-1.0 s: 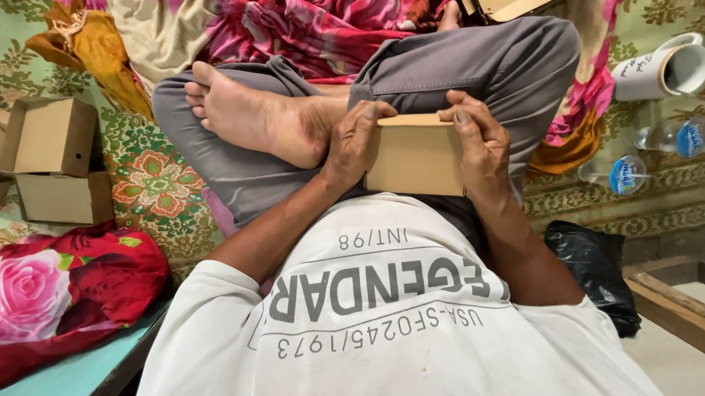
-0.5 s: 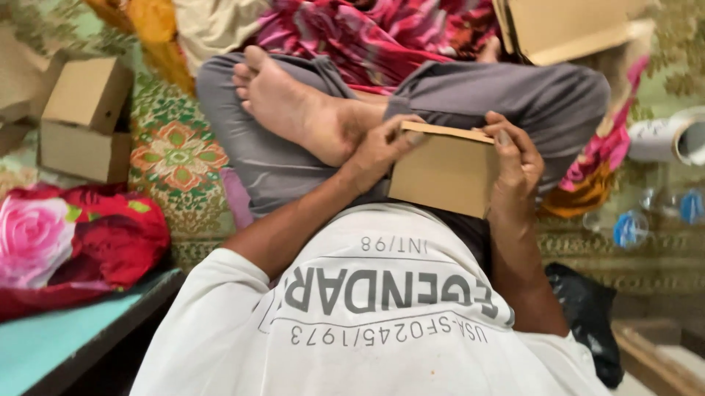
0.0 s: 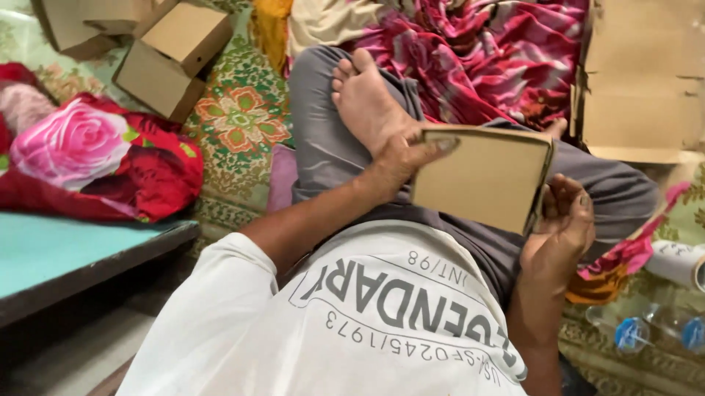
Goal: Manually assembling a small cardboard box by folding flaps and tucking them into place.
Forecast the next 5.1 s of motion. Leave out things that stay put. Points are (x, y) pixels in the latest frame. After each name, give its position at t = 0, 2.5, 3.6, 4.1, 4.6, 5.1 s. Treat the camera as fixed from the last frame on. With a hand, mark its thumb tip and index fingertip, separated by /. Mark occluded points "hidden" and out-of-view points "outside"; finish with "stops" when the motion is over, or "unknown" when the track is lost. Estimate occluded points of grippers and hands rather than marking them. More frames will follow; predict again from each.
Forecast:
assembled brown cardboard box: (483, 179) (181, 68) stops
die-cut cardboard box blank: (644, 79) hidden hidden (537, 75) (525, 65) (552, 67)
left hand: (453, 144)/(458, 139) (476, 147)/(468, 144) (523, 127)/(513, 130) (501, 82)/(488, 99) (498, 70)/(494, 79) (518, 64)/(517, 68)

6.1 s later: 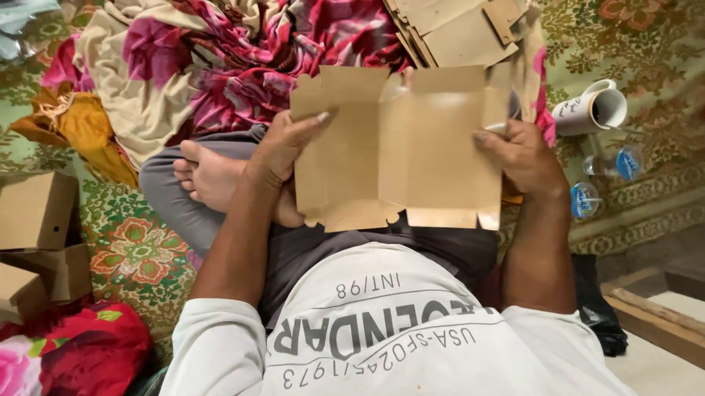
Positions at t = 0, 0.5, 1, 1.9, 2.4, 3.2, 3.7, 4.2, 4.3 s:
die-cut cardboard box blank: (399, 148) (387, 131) (387, 130) (386, 133) (364, 114) (373, 97) (391, 108) (320, 109) (330, 131)
left hand: (332, 114)/(331, 105) (315, 115)/(306, 110) (302, 108)/(298, 104) (304, 102)/(298, 96) (286, 109)/(284, 109) (257, 109)/(271, 94) (305, 111)/(308, 109) (367, 120)/(333, 121) (356, 144)/(324, 152)
right hand: (476, 134)/(477, 133) (469, 114)/(465, 111) (463, 110)/(463, 106) (458, 112)/(459, 112) (385, 191)/(404, 143) (467, 127)/(469, 110) (478, 133)/(476, 124) (513, 135)/(514, 116) (473, 143)/(478, 106)

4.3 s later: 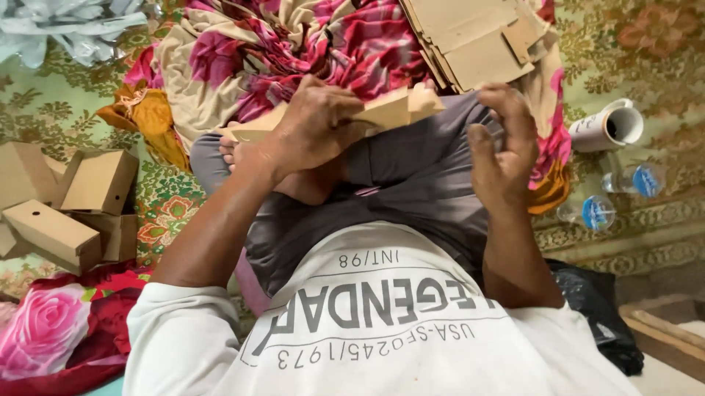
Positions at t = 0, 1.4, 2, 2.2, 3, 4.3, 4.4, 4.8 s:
die-cut cardboard box blank: (350, 116) (330, 133) (324, 131) (318, 129) (337, 138) (381, 152) (378, 153) (376, 153)
left hand: (372, 128)/(343, 133) (364, 127)/(361, 142) (362, 129)/(361, 143) (366, 132)/(370, 138) (367, 107)/(372, 114) (395, 119)/(406, 122) (393, 119)/(402, 126) (390, 119)/(398, 124)
right hand: (472, 127)/(479, 98) (411, 123)/(417, 112) (386, 132)/(388, 118) (384, 131)/(394, 107) (377, 118)/(385, 85) (417, 113)/(414, 102) (417, 112)/(408, 107) (421, 106)/(408, 118)

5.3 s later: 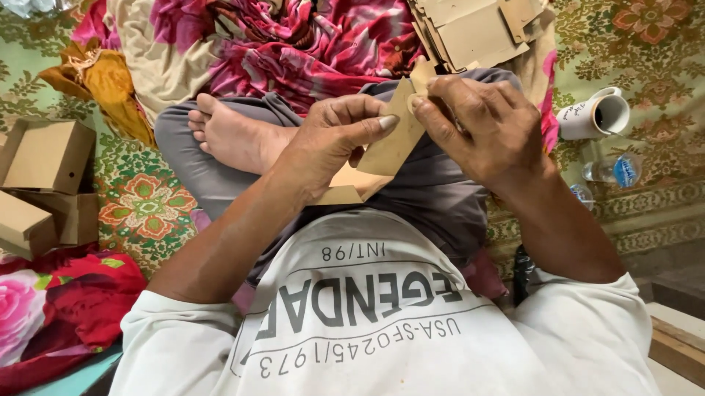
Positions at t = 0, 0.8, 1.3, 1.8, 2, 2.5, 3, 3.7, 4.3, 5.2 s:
die-cut cardboard box blank: (378, 145) (383, 148) (384, 147) (382, 146) (384, 147) (382, 145) (382, 145) (388, 137) (367, 129) (348, 113)
left hand: (395, 121)/(392, 124) (398, 120)/(399, 113) (400, 121)/(405, 111) (397, 120)/(402, 108) (401, 121)/(408, 111) (398, 122)/(403, 109) (396, 123)/(401, 115) (394, 123)/(399, 117) (375, 105)/(378, 107) (318, 71)/(323, 65)
right hand: (422, 95)/(417, 97) (434, 93)/(429, 92) (433, 95)/(421, 96) (430, 106)/(424, 104) (429, 98)/(424, 98) (431, 111)/(430, 104) (426, 104)/(424, 106) (423, 111)/(432, 83) (411, 119)/(411, 99) (369, 174)/(367, 126)

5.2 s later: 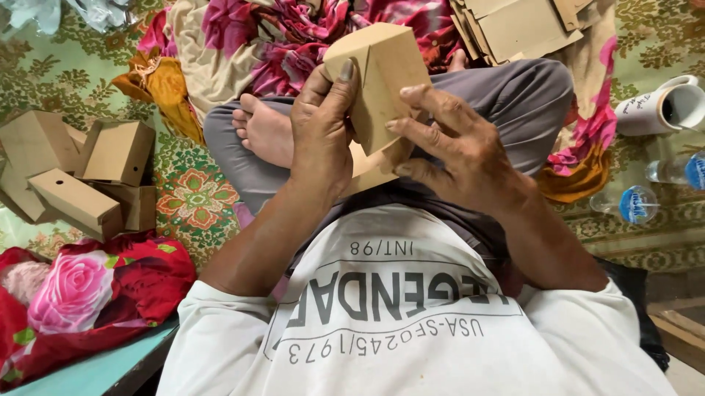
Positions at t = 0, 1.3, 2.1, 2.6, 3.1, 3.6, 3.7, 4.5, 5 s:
die-cut cardboard box blank: (377, 108) (381, 126) (381, 128) (381, 130) (377, 131) (379, 131) stops
left hand: (348, 67)/(353, 61) (376, 113)/(372, 140) (392, 133)/(391, 141) (393, 137)/(403, 131) (394, 137)/(403, 126) (386, 120)/(378, 160) (388, 121)/(381, 157) (389, 104)/(377, 139) (393, 105)/(379, 148)
right hand: (396, 169)/(395, 121) (426, 118)/(432, 122) (412, 128)/(418, 127) (417, 115)/(423, 117) (413, 115)/(418, 117) (407, 118)/(416, 116) (408, 118)/(415, 115) (403, 115)/(412, 102) (404, 112)/(412, 103)

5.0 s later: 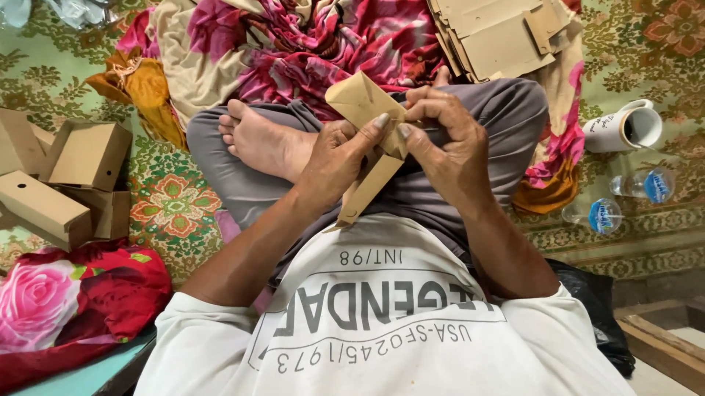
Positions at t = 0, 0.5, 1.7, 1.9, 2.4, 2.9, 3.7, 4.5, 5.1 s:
die-cut cardboard box blank: (372, 137) (360, 132) (366, 157) (365, 159) (367, 156) (419, 123) (410, 143) (408, 138) (396, 132)
left hand: (384, 117)/(370, 159) (377, 129)/(371, 148) (349, 219)/(357, 196) (347, 209)/(353, 180) (332, 226)/(346, 194) (293, 192)/(318, 106) (353, 165)/(351, 180) (345, 151)/(357, 147) (330, 143)/(358, 151)
right hand: (397, 125)/(405, 117) (407, 121)/(404, 118) (426, 101)/(399, 97) (423, 110)/(410, 98) (437, 106)/(428, 97) (517, 115)/(514, 102) (402, 157)/(412, 120) (408, 153)/(406, 139) (394, 155)/(387, 137)

